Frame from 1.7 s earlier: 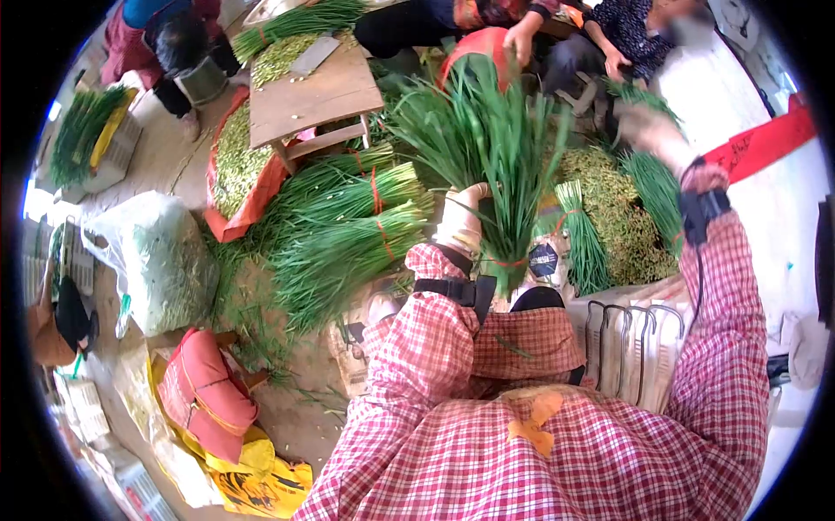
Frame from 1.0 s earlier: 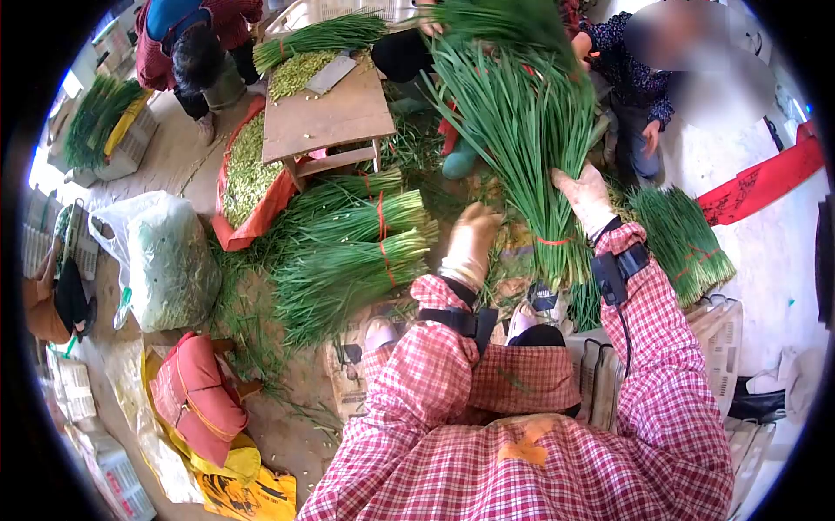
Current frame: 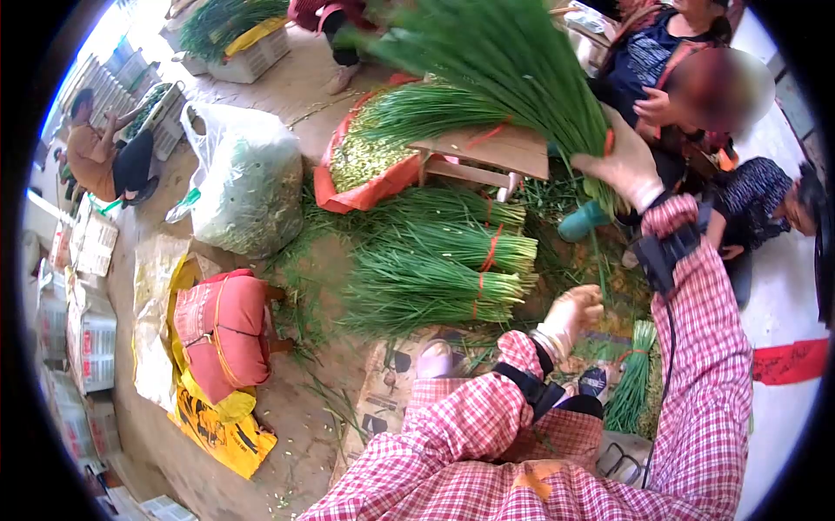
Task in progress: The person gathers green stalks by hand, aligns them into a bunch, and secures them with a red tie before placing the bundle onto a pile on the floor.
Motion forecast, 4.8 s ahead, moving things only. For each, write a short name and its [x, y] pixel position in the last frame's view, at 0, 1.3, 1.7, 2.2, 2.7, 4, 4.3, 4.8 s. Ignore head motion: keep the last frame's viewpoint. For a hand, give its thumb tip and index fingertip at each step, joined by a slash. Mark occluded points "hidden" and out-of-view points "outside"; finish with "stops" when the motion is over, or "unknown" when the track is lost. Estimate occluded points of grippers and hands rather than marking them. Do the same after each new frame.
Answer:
bundle of green stalks with red tie: [528, 85] [588, 176] stops
bundle of green stalks with red tie: [732, 393] [732, 393] [732, 393] [732, 393] [767, 373] [720, 323] [717, 345] [720, 331]
left hand: [587, 291]/[596, 286] [612, 378]/[611, 376] [606, 367]/[609, 370] [622, 374]/[620, 372] [605, 363]/[610, 360] [648, 319]/[648, 311] [663, 353]/[662, 336] [654, 348]/[645, 326]
right hand: [577, 159]/[595, 107] [584, 419]/[581, 414] [584, 390]/[582, 391] [614, 397]/[615, 387] [709, 392]/[712, 393] [647, 337]/[653, 326] [673, 361]/[671, 349] [698, 370]/[697, 362]

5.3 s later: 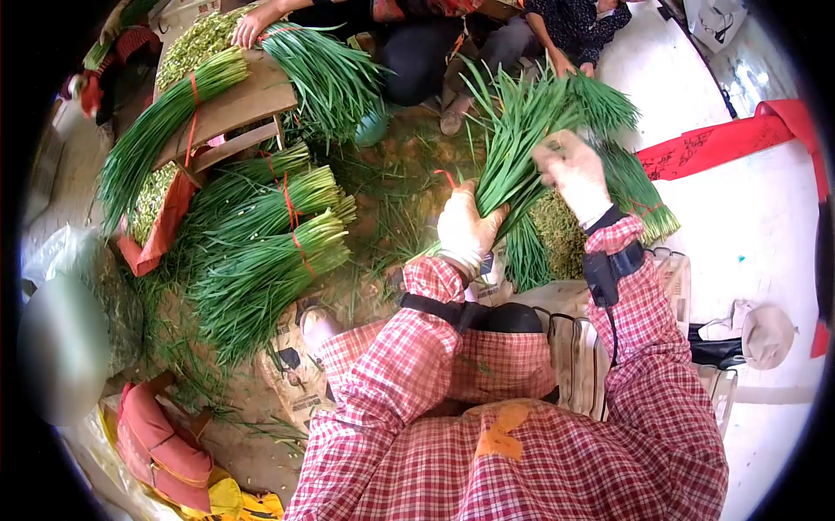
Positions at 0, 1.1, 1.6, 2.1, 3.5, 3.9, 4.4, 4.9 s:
bundle of green stalks with red tie: [515, 156] [499, 159] [487, 166] [474, 179] [423, 165] [423, 152] stops
left hand: [501, 209]/[469, 180] [491, 193]/[463, 166] [475, 183]/[472, 180] [453, 175]/[460, 175] [418, 172]/[421, 170] [430, 163]/[420, 160] [423, 172]/[420, 172] [436, 175]/[429, 171]
right hand: [535, 155]/[544, 149] [484, 225]/[479, 216] [489, 219]/[477, 215] [500, 208]/[480, 203] [498, 138]/[501, 133] [451, 164]/[455, 155] [488, 153]/[498, 140] [401, 108]/[418, 94]

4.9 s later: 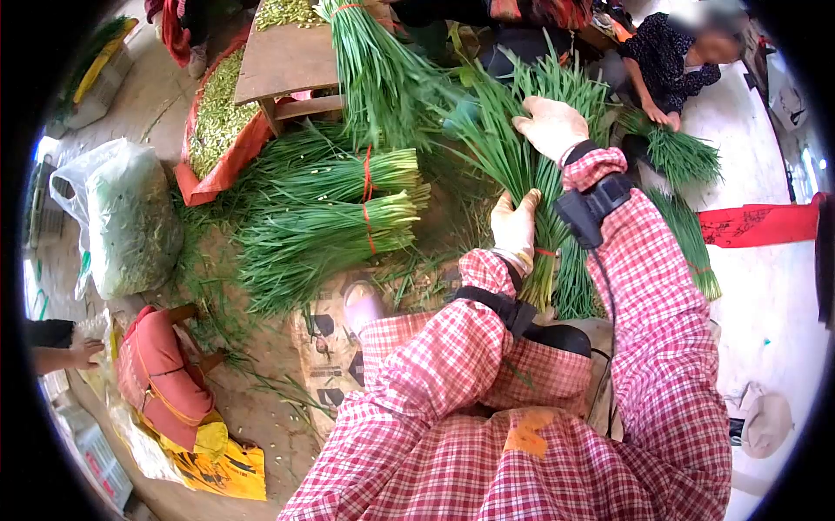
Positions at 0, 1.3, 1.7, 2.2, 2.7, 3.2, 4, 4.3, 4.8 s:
bundle of green stalks with red tie: [535, 163] [550, 169] [553, 172] [543, 171] [532, 160] [537, 175] [565, 171] [550, 175] [543, 168]
left hand: [532, 189]/[524, 183] [535, 190]/[528, 180] [525, 182]/[523, 177] [530, 188]/[525, 182] [531, 183]/[524, 174] [522, 183]/[521, 179] [548, 178]/[539, 167] [529, 186]/[525, 186] [524, 188]/[526, 187]
right hand: [516, 116]/[531, 107] [560, 202]/[573, 193] [580, 200]/[575, 196] [610, 186]/[620, 178] [560, 160]/[560, 158] [575, 204]/[578, 185] [561, 207]/[563, 189] [568, 207]/[566, 198] [597, 197]/[609, 188]

